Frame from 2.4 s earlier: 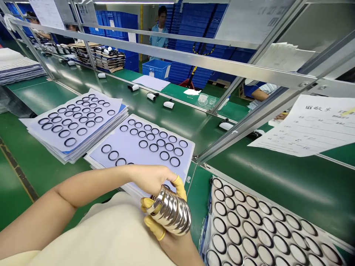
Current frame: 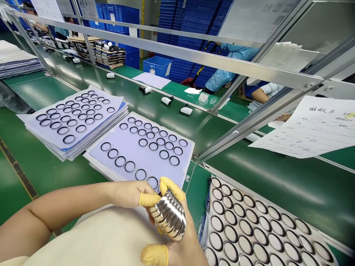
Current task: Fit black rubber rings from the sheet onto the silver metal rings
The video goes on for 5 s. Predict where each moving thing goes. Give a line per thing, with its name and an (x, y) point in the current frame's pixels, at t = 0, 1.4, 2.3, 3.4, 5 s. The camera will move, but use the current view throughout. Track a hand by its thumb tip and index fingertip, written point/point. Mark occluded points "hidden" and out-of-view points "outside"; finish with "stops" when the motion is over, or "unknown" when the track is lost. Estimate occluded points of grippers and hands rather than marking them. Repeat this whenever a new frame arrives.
stack of silver metal rings: (169, 215) (166, 206) (177, 208) (172, 206) (175, 221)
left hand: (166, 201)/(160, 226) (167, 217)/(172, 224) (167, 210)/(168, 221) (167, 196)/(173, 200) (157, 240)/(167, 245)

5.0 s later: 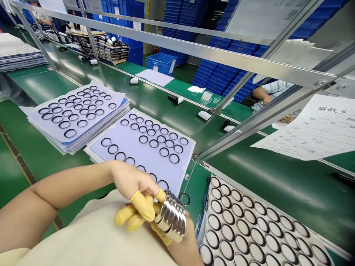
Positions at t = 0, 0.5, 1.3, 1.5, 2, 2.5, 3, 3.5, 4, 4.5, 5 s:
stack of silver metal rings: (171, 216) (177, 214) (176, 219) (174, 219) (174, 217) (171, 214) (180, 225) (175, 225) (192, 235) (178, 237) (164, 218)
left hand: (153, 233)/(162, 239) (158, 241)/(148, 245) (172, 218)/(169, 225) (171, 228)/(170, 222) (174, 212)/(165, 218) (161, 196)/(167, 209) (163, 211)/(163, 221) (163, 243)/(161, 252) (179, 256)/outside (174, 242)/(170, 231) (159, 221)/(148, 214)
right hand: (149, 223)/(150, 220) (156, 242)/(156, 194) outside/(164, 195) outside/(165, 194) outside/(177, 188) (171, 251)/(150, 231) (168, 256)/(155, 231) outside/(153, 233) outside/(158, 213) outside/(163, 200) (144, 237)/(154, 187)

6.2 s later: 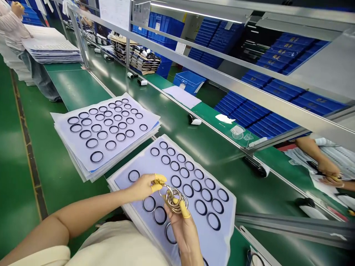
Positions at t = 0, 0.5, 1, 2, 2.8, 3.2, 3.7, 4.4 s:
stack of silver metal rings: (175, 199) (167, 174) (177, 182) hidden hidden hidden hidden hidden
silver ring with black inside: (134, 176) (134, 176) (134, 176) (134, 176) (135, 174) (154, 197) (169, 221) (172, 245)
left hand: (160, 184)/(166, 179) (150, 167)/(153, 168) (159, 169)/(162, 169) (155, 182)/(155, 184) (132, 178)/(132, 180) (150, 188)/(146, 195) (164, 207)/(161, 219) (168, 229)/(160, 232)
right hand: (181, 199)/(173, 196) (163, 174)/(165, 173) (177, 183)/(175, 180) (172, 202)/(174, 199) outside (204, 258)/(198, 254) (207, 261)/(194, 260) (192, 259)/(179, 248)

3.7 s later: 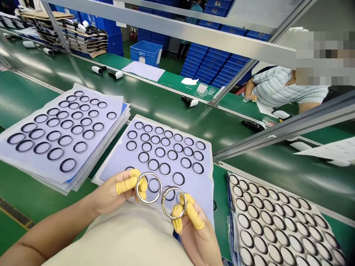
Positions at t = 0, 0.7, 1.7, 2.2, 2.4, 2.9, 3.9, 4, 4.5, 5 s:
stack of silver metal rings: hidden hidden (188, 200) (182, 206) (182, 206) (183, 206) (175, 194) (178, 194) (177, 200) (179, 201)
silver ring with black inside: (149, 188) (159, 205) hidden hidden hidden hidden hidden hidden hidden hidden
silver ring with black inside: (130, 171) (130, 171) (130, 172) (159, 199) (162, 204) (162, 207) hidden hidden hidden hidden
silver ring with black inside: (142, 181) (142, 181) (142, 181) (142, 181) (142, 181) (142, 181) (142, 180) (142, 182) (160, 196) (161, 200)
left hand: (138, 178)/(141, 189) (150, 194)/(147, 201) (130, 177)/(132, 181) (149, 192)/(147, 199) (150, 194)/(148, 201) (148, 193)/(149, 201) (138, 184)/(140, 188) (140, 185)/(142, 186) (151, 184)/(151, 195) (150, 185)/(150, 198)
right hand: (188, 201)/(180, 206) (178, 206)/(168, 203) (186, 204)/(187, 204) (194, 211)/(187, 208) (195, 210)/(187, 209) (189, 216)/(182, 216) (171, 200)/(172, 198) (173, 198)/(174, 197) (187, 203)/(180, 207) (191, 206)/(184, 206)

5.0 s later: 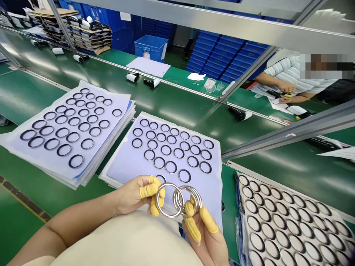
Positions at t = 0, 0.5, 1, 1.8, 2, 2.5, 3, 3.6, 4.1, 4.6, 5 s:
stack of silver metal rings: (187, 201) (186, 204) (183, 206) (194, 200) (187, 200) (185, 203) (173, 215) (181, 216) (226, 249) outside outside
silver ring with black inside: (169, 200) (169, 207) (173, 215) hidden hidden hidden hidden hidden hidden hidden hidden
silver ring with black inside: (160, 181) (160, 181) (160, 181) (169, 193) (170, 200) (170, 208) hidden hidden hidden hidden hidden
left hand: (158, 184)/(157, 197) (159, 189)/(158, 202) (164, 199)/(162, 208) (161, 181)/(159, 189) (161, 187)/(161, 194) (161, 195)/(161, 202) (168, 208)/(183, 192) (183, 212)/(194, 218) (215, 232)/(238, 240) outside outside
right hand: (200, 207)/(193, 206) (191, 215)/(182, 215) (187, 222)/(177, 217) (199, 207)/(194, 208) (192, 209)/(187, 215) (188, 214)/(180, 215) (160, 236)/(159, 239) (182, 242)/(177, 222) outside outside outside

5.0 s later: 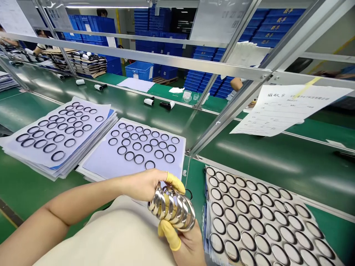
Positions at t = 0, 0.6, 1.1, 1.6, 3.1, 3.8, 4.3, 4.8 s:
stack of silver metal rings: (172, 208) (166, 195) (178, 198) (175, 207) (175, 217) (177, 212) (182, 219) (183, 214)
left hand: (171, 202)/(183, 195) (182, 200)/(192, 184) (183, 202)/(195, 184) (176, 203)/(193, 203) (179, 206)/(185, 208) (171, 219)/(161, 242) (169, 210)/(182, 246) (177, 201)/(183, 238)
right hand: (163, 220)/(158, 237) (190, 193)/(188, 203) (175, 208)/(167, 216) (167, 227)/(157, 232) unknown

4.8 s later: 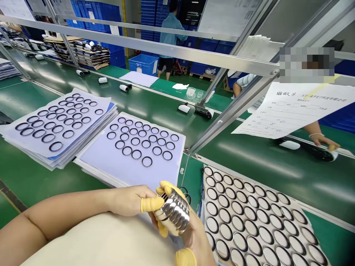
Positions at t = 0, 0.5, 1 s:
stack of silver metal rings: (172, 212) (167, 210) (165, 209)
left hand: (167, 199)/(171, 236) (171, 214)/(163, 217) (170, 211)/(161, 217)
right hand: outside/(165, 189) (152, 232)/(155, 202) (169, 233)/(165, 218)

